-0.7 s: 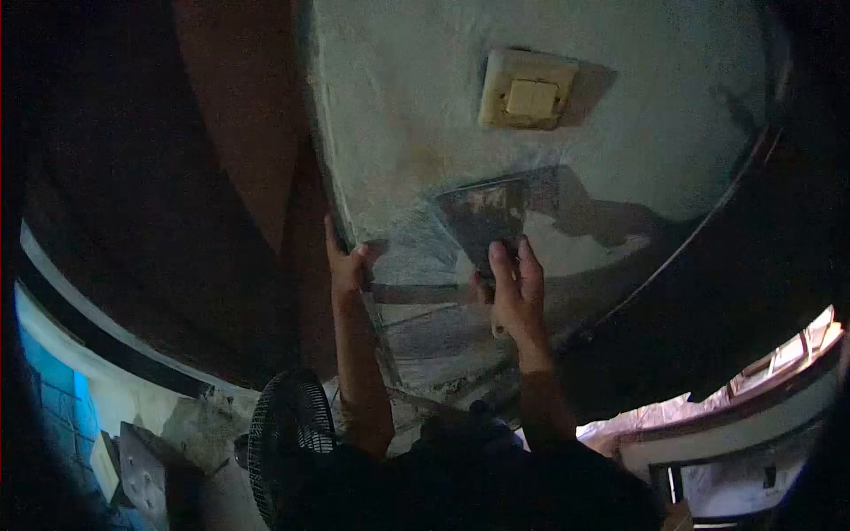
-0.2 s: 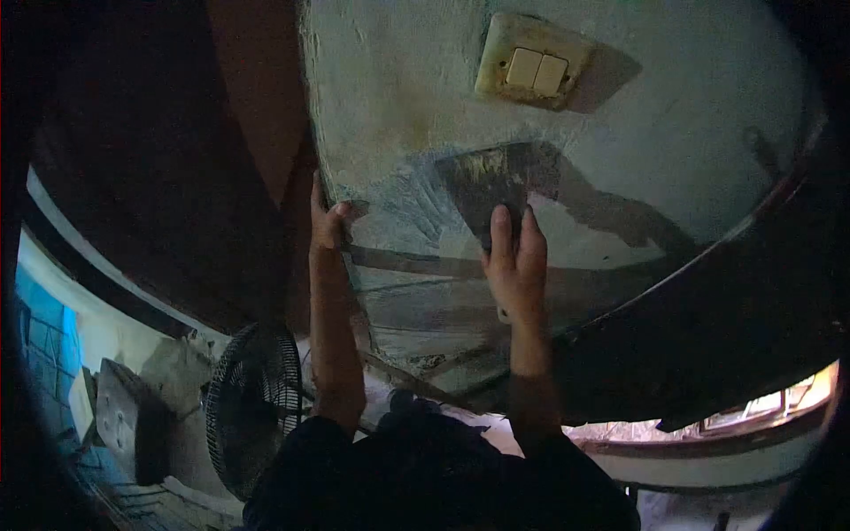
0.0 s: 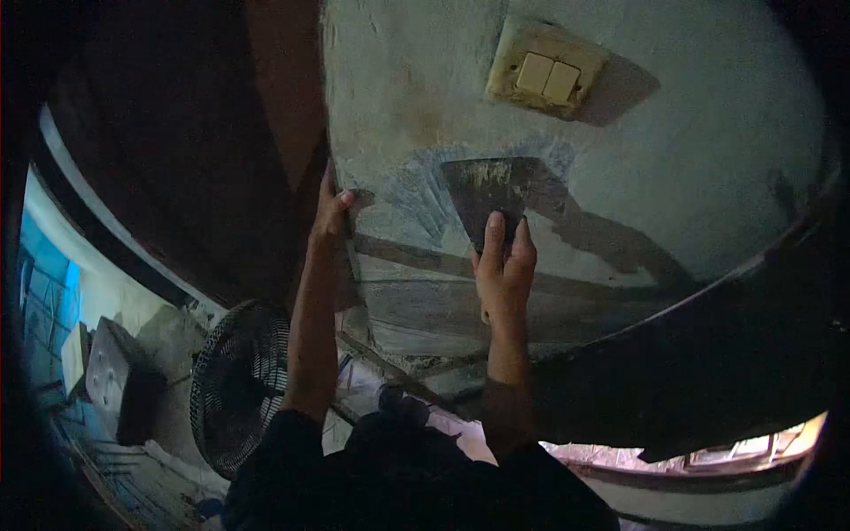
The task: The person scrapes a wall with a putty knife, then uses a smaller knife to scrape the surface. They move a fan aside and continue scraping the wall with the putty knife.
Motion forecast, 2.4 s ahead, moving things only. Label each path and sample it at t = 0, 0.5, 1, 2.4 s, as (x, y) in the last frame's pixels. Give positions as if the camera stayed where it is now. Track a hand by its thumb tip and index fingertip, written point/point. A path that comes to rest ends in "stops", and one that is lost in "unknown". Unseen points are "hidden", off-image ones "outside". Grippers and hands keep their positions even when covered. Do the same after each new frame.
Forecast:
wide metal putty knife: (487, 206) (491, 205) (489, 200) (508, 192)
right hand: (495, 220)/(493, 226) (495, 220)/(493, 223) (498, 212)/(491, 224) (510, 199)/(513, 221)

